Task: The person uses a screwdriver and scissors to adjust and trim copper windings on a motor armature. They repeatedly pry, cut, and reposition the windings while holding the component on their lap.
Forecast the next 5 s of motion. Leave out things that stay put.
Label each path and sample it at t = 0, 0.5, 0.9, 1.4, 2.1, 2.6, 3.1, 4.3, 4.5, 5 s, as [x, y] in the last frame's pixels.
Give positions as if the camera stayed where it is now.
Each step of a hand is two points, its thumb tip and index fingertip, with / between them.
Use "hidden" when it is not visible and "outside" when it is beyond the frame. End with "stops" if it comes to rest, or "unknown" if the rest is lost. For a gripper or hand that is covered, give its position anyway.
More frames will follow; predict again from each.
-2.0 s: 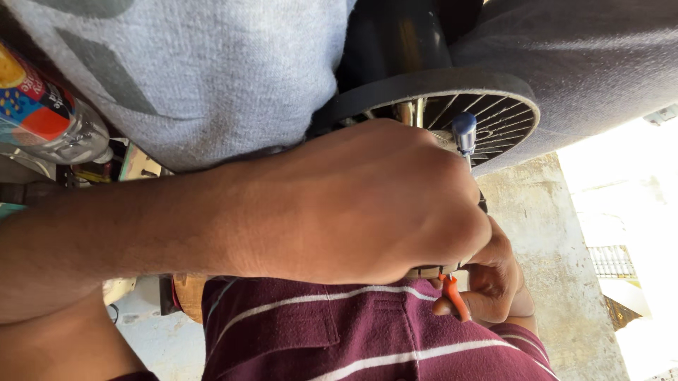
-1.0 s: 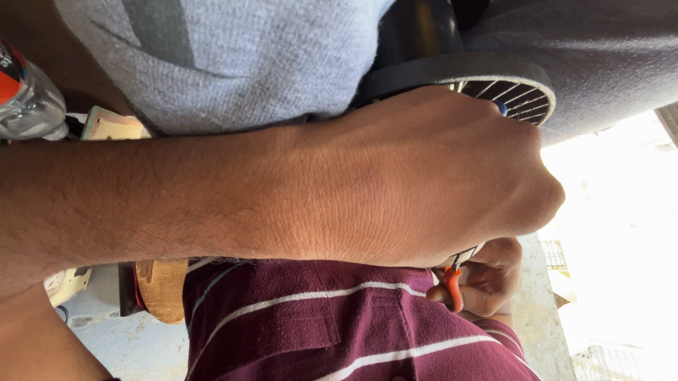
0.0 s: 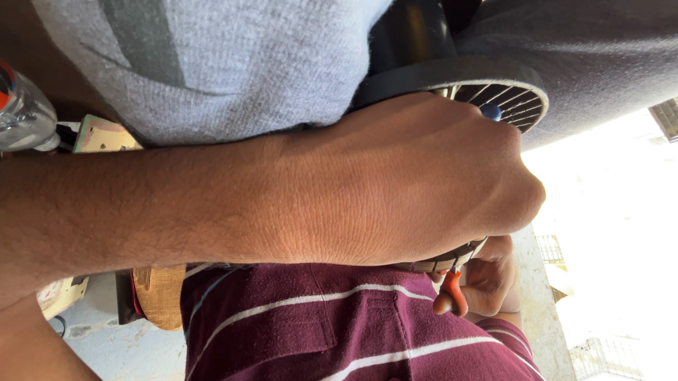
copper-wound motor armature: [447, 257] [475, 236] [481, 216] [489, 210] [488, 209] [483, 208] [476, 222] [526, 299] [527, 300] [516, 284]
orange-handled scissors: [451, 282] [431, 248] [436, 235] [448, 239] [438, 230] [428, 219] [416, 213] [433, 224] [420, 209] [435, 234]
left hand: [505, 241]/[468, 222] [501, 225]/[506, 217] [500, 201]/[502, 186] [507, 196]/[507, 181] [509, 196]/[500, 185] [503, 198]/[492, 182] [500, 213]/[489, 199] [506, 273]/[579, 332] [503, 278]/[575, 331] [501, 265]/[555, 304]
right hand: [441, 316]/[437, 254] [421, 286]/[409, 243] [432, 281]/[416, 251] [445, 281]/[428, 261] [426, 265]/[428, 245] [415, 253]/[418, 234] [399, 243]/[406, 218] [421, 235]/[441, 234] [410, 223]/[427, 218] [434, 240]/[445, 239]

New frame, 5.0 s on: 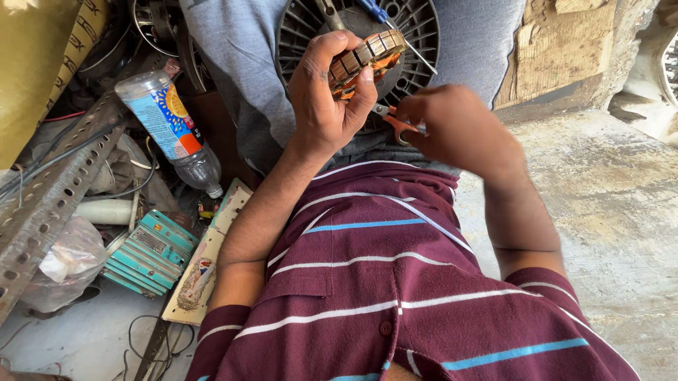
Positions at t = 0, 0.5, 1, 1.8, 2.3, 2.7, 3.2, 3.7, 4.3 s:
blue-handled screwdriver: [389, 23] [399, 21] [460, 118] [431, 136] [417, 149] [475, 146] [431, 132] [419, 146] [410, 81]
left hand: [370, 67]/[346, 36] [369, 68]/[348, 49] [374, 65]/[352, 49] [374, 69]/[356, 54] [372, 68]/[356, 53] [367, 66]/[353, 53] [366, 65]/[350, 50] [370, 73]/[348, 60] [370, 94]/[340, 92]
right hand: [402, 128]/[401, 117] [431, 44]/[430, 43] [407, 87]/[422, 88] [390, 94]/[411, 103] [397, 93]/[400, 111] [455, 93]/[470, 108] [389, 88]/[410, 101] [390, 86]/[398, 104] [368, 81]/[381, 91]

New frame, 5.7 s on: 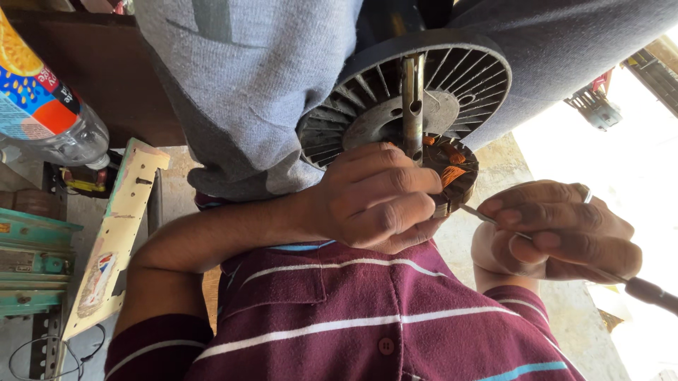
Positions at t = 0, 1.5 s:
copper-wound motor armature: [441, 175] [496, 238]
blue-handled screwdriver: [599, 271] [507, 293]
left hand: [445, 212]/[422, 206] [486, 226]/[509, 239]
right hand: [524, 252]/[555, 233] [509, 266]/[509, 268]

